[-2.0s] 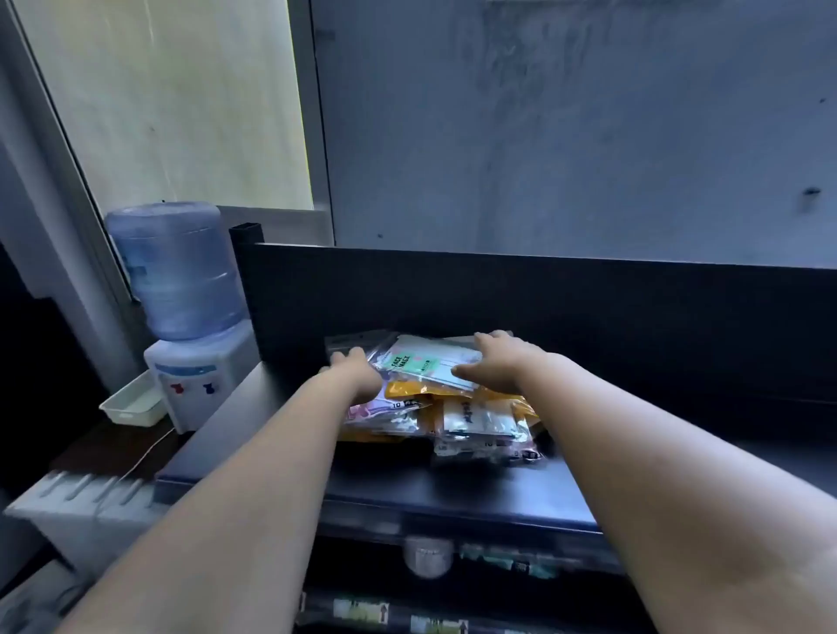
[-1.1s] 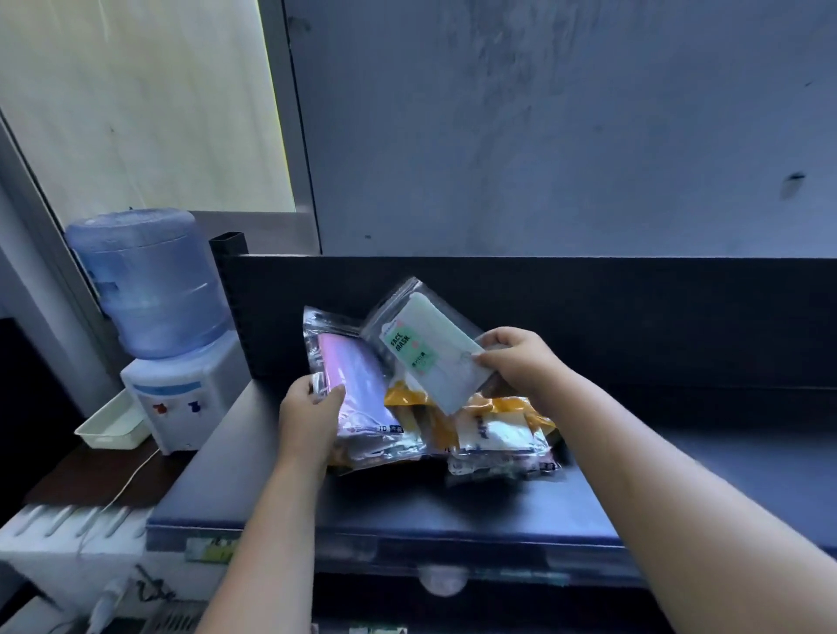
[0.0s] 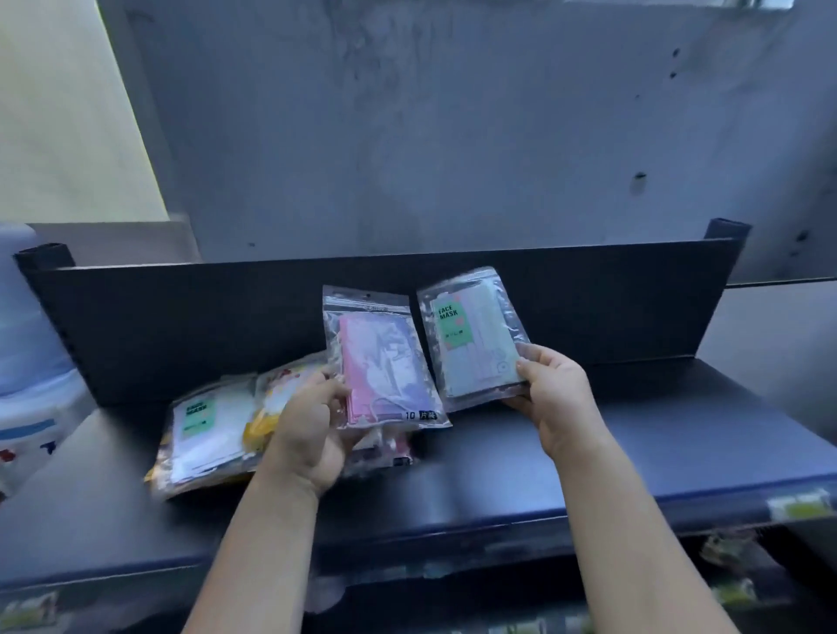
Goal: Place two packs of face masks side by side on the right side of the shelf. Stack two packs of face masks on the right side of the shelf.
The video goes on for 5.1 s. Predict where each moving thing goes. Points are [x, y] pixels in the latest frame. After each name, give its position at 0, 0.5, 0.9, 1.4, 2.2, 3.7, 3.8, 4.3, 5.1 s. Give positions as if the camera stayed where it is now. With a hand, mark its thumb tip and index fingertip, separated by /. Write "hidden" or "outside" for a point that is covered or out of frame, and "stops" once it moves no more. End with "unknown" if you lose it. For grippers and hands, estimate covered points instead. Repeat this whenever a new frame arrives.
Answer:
pink-purple gradient mask pack: [383, 363] [555, 370] [614, 399] [634, 395] [619, 400] stops
pastel mask pack with green label: [472, 337] [617, 358] [675, 378] [671, 408] [703, 395] hidden hidden [703, 389] [703, 389]
white mask pack with green label and blue lettering: [346, 434] [346, 434] [346, 434] hidden hidden hidden hidden hidden [364, 421]
left hand: [352, 395]/[364, 371] [548, 400]/[523, 356] [602, 409]/[573, 376] [668, 417]/[645, 409] [683, 407]/[641, 387] [277, 430]/[238, 410] [252, 438]/[214, 421] [222, 453]/[212, 422] [200, 462]/[188, 447]
right hand: [519, 370]/[501, 353] [680, 383]/[661, 366] [754, 398]/[729, 387] [750, 394]/[736, 377] [722, 393]/[713, 370] [334, 416]/[348, 381] [306, 423]/[319, 385] [285, 444]/[318, 395] [389, 416]/[390, 391]

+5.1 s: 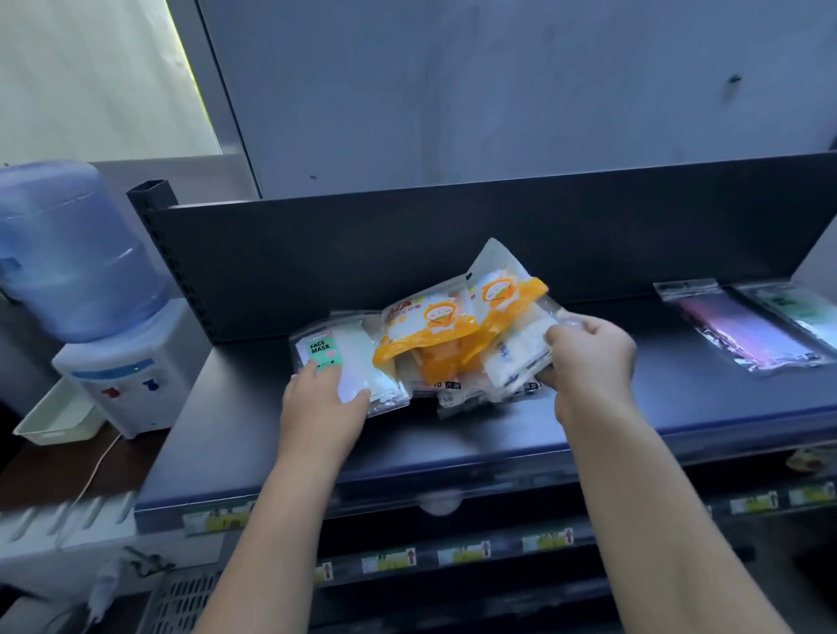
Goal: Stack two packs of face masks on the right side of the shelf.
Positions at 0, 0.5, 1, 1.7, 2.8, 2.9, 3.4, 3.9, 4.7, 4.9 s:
white mask pack with green label and blue lettering: [519, 348] [551, 231] [475, 293] [458, 331] outside outside outside [810, 306] outside hidden
pale rainbow mask pack with green label: [348, 366] [345, 365] [347, 365] [359, 354] [729, 327] [733, 326] [736, 313] [715, 289] outside outside
left hand: [361, 389]/[339, 377] [345, 385]/[311, 372] [318, 390]/[313, 364] [331, 393]/[325, 344] [794, 384]/[749, 309] [793, 382]/[749, 310] [790, 359]/[741, 297] [785, 330]/[719, 284] outside outside
right hand: [552, 342]/[550, 318] [586, 262]/[591, 230] [511, 312]/[513, 288] [505, 371]/[501, 334] outside outside outside outside outside outside

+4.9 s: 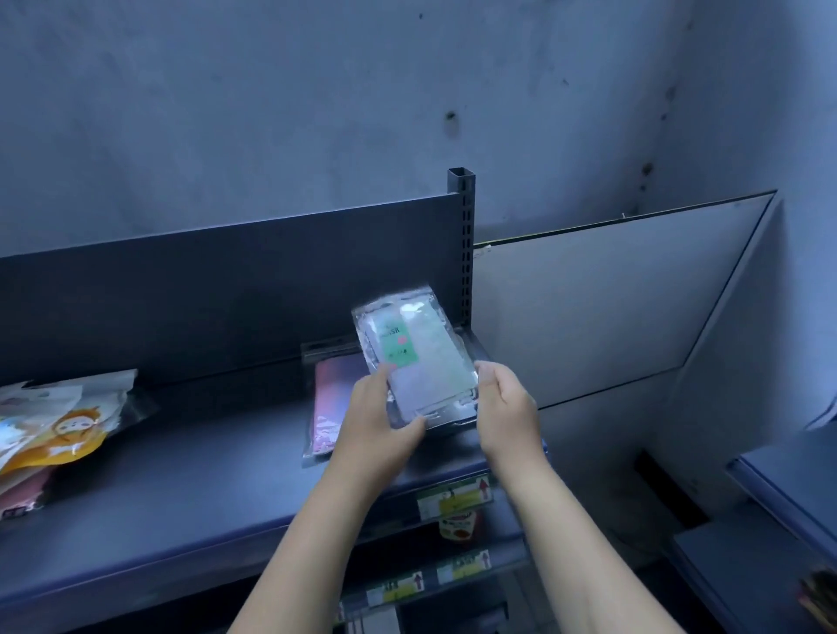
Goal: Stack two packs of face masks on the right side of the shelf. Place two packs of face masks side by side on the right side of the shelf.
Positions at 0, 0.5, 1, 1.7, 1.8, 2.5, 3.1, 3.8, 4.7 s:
pale rainbow mask pack with green label: [415, 356] [439, 375] [442, 369] [443, 366] [443, 366] [450, 353] stops
left hand: [420, 420]/[418, 369] [448, 436]/[442, 421] [454, 420]/[445, 404] [450, 417]/[440, 384] [449, 418]/[440, 399] [414, 398]/[381, 378] [187, 422]/[175, 388] [26, 441]/[42, 403] outside
right hand: [489, 368]/[473, 381] [490, 403]/[488, 383] [476, 413]/[472, 378] [473, 410]/[473, 377] [472, 410]/[472, 380] [429, 379]/[443, 346] [226, 411]/[266, 371] [68, 430]/[125, 388] outside

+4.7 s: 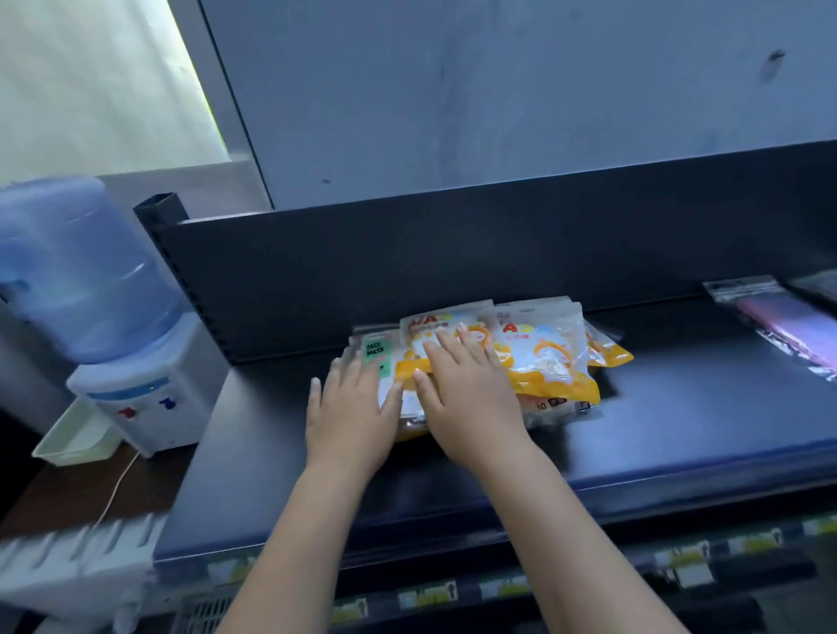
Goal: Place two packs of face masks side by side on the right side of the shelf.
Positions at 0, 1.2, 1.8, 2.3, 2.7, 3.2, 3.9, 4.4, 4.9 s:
cream mask pack with green label and star: [383, 366] [347, 387] [291, 392] [298, 399] [272, 379] [350, 323] [697, 346] [722, 335] [741, 296]
blue-pink gradient mask pack: hidden hidden [320, 372] [342, 383] [316, 360] [454, 318] [784, 351] outside [823, 329]
left hand: [396, 381]/[373, 355] [333, 408]/[317, 378] [307, 396]/[286, 370] [280, 403]/[279, 370] [242, 394]/[227, 356] [321, 375]/[328, 311] [721, 409]/[729, 327] [747, 389]/[708, 308] [761, 333]/[770, 271]
right hand: [420, 366]/[428, 337] [422, 418]/[415, 407] [322, 416]/[316, 402] [342, 417]/[384, 379] [352, 366]/[361, 328] [492, 348]/[498, 324] outside outside outside

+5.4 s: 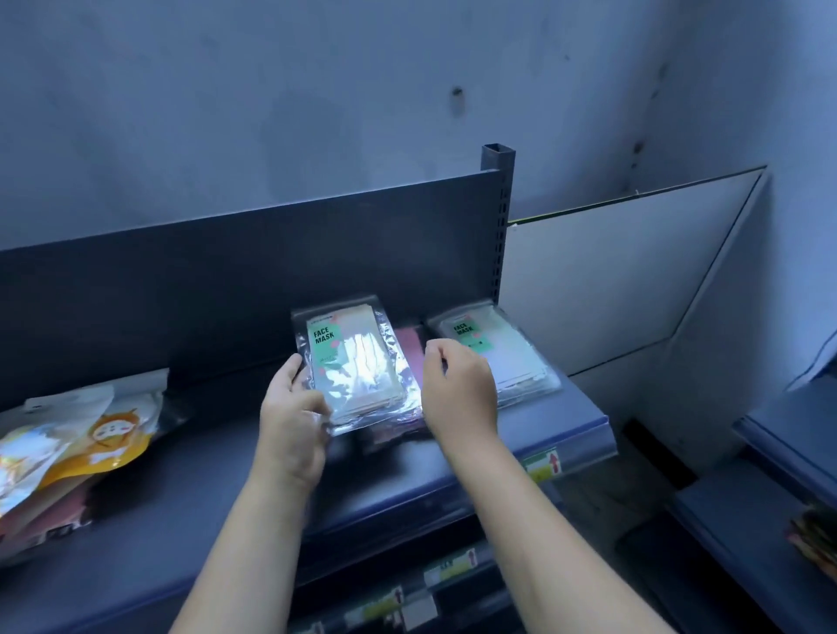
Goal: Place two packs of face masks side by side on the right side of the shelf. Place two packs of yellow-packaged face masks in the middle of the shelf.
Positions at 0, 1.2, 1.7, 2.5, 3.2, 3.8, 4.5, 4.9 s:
cream mask pack with green label and star: [354, 363] [484, 342] [491, 346] stops
left hand: [327, 413]/[328, 362] [492, 382]/[484, 386] [478, 375]/[460, 356] [249, 418]/[214, 380] outside outside outside outside
right hand: [441, 358]/[425, 377] [514, 359]/[508, 347] [491, 355]/[493, 326] [275, 402]/[303, 368] outside/[42, 400] outside outside outside

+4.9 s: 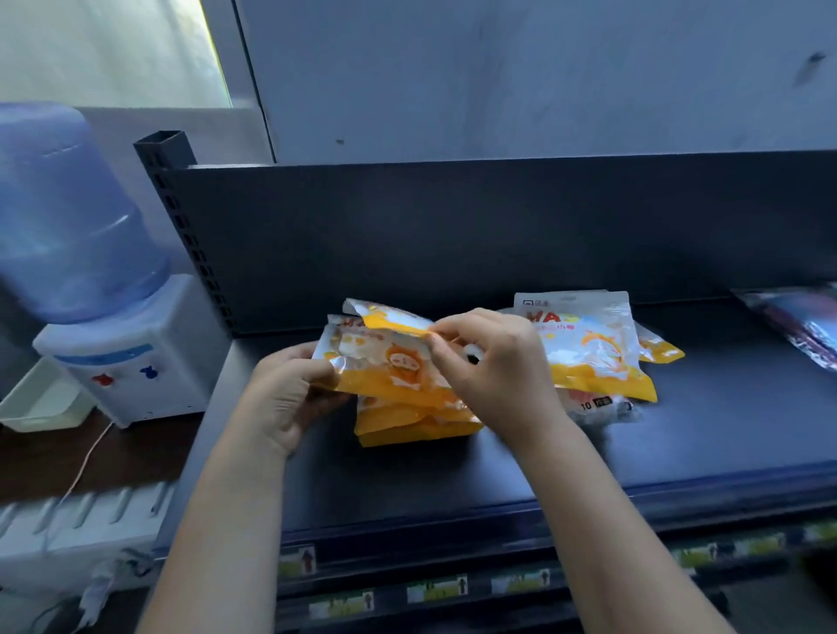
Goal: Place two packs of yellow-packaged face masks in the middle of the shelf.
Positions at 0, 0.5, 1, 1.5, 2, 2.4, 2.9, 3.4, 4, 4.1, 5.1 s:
yellow cartoon mask pack: [408, 324] [396, 349] [396, 344] [420, 329] [585, 305] [809, 306] outside outside [778, 340] [770, 349] hidden
yellow cartoon mask pack: [382, 362] [342, 367] [335, 372] [341, 338] [451, 316] [635, 299] [748, 332] [717, 291] [698, 301] [706, 301] [734, 334]
left hand: [334, 385]/[348, 353] [312, 381]/[332, 364] [329, 384]/[315, 362] [332, 359]/[319, 336] [424, 340]/[425, 308] [621, 324]/[619, 289] [747, 366]/[743, 328] [710, 337]/[692, 296] [694, 336]/[668, 305] [702, 334]/[677, 303] [748, 352]/[694, 323]
right hand: [433, 331]/[432, 340] [382, 376]/[411, 367] [407, 389]/[454, 307] [476, 346]/[473, 340] [649, 325]/[630, 308] outside/[836, 304] outside outside [821, 331]/[795, 314] [833, 319]/[829, 286] [788, 357]/[774, 350]

